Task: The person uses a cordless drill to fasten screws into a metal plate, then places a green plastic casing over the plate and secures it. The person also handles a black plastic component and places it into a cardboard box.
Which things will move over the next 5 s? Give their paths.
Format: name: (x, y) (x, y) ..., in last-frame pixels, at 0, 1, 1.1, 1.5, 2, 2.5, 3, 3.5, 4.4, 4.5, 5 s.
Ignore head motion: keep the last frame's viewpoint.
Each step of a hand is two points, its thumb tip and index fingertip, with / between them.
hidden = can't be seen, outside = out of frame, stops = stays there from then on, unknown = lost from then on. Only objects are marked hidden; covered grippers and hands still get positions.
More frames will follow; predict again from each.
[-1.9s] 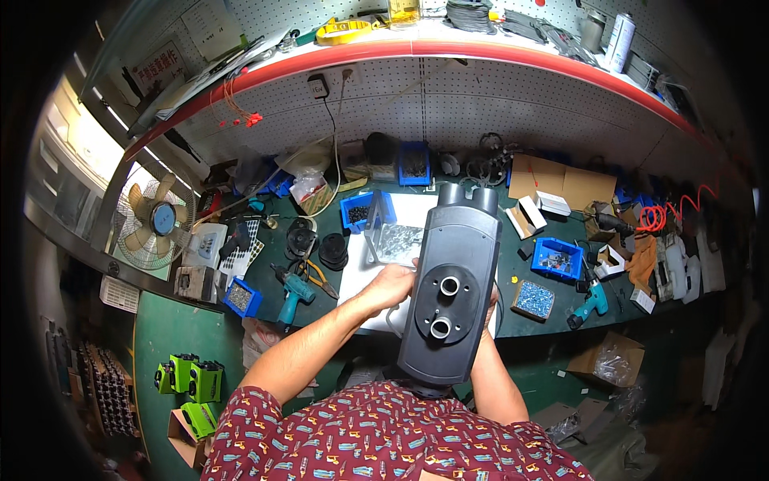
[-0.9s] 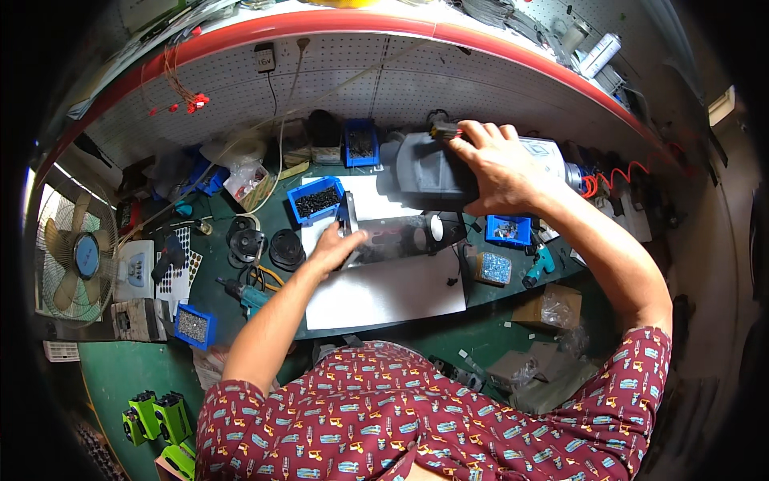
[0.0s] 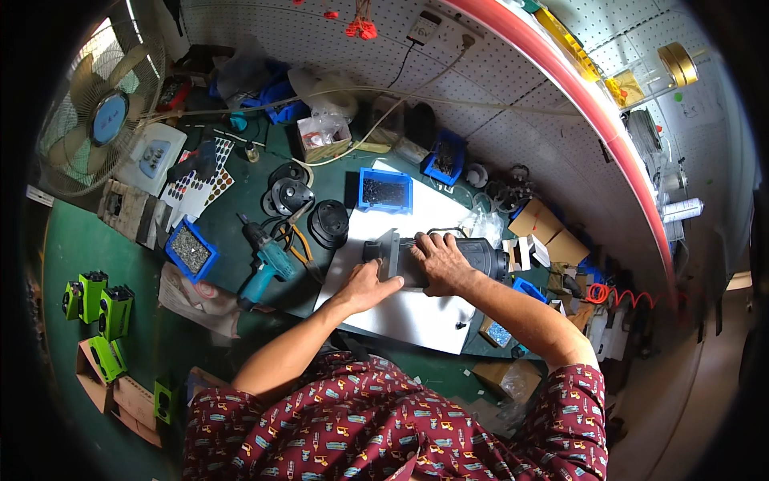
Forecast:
black plastic heater unit: (442, 262) (455, 260) (461, 261) (463, 257) (465, 257) (464, 261) (436, 261) (423, 264) stops
metal base plate with end brackets: (394, 259) (384, 261) (397, 264) (482, 248) (482, 243) (482, 244) (488, 254) (476, 256) (471, 258) stops
left hand: (399, 280)/(386, 275) (395, 267)/(373, 223) (412, 269)/(407, 214) (441, 286)/(472, 231) (440, 282)/(471, 232) (438, 285)/(470, 237) (388, 235)/(379, 203) (381, 230)/(373, 219) (437, 286)/(462, 247) (435, 287)/(461, 249) (437, 289)/(456, 243)
right hand: (432, 286)/(414, 245) (417, 281)/(414, 269) (445, 285)/(452, 259) (469, 288)/(493, 255) (483, 275)/(497, 254) (489, 271)/(501, 255) (407, 291)/(412, 233) (403, 283)/(400, 233) (462, 284)/(465, 281) (463, 284)/(461, 288) (460, 321)/(460, 315)

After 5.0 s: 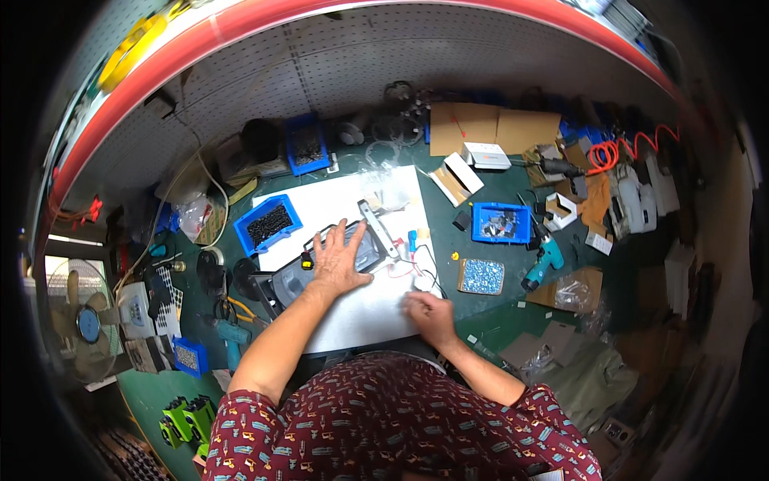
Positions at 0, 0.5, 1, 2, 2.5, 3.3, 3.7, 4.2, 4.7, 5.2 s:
white connector with wires: (423, 284) (418, 292) (377, 316) (322, 279) (341, 260) (339, 256) (331, 255) (325, 249) (324, 262) (324, 275)
left hand: (368, 282)/(359, 224) (306, 270)/(303, 241) (319, 240)/(330, 227) (345, 257)/(350, 255) (341, 261)/(349, 263) (348, 259)/(353, 263) (339, 257)/(341, 259) (329, 254)/(336, 253) (329, 259)/(339, 254) (343, 227)/(348, 223)
right hand: (409, 303)/(406, 296) (419, 298)/(420, 281) (396, 323)/(402, 308) (336, 300)/(352, 279) (349, 277)/(362, 261) (346, 271)/(355, 254) (340, 273)/(349, 250) (327, 257)/(333, 253) (335, 243)/(341, 251) (339, 273)/(348, 245)

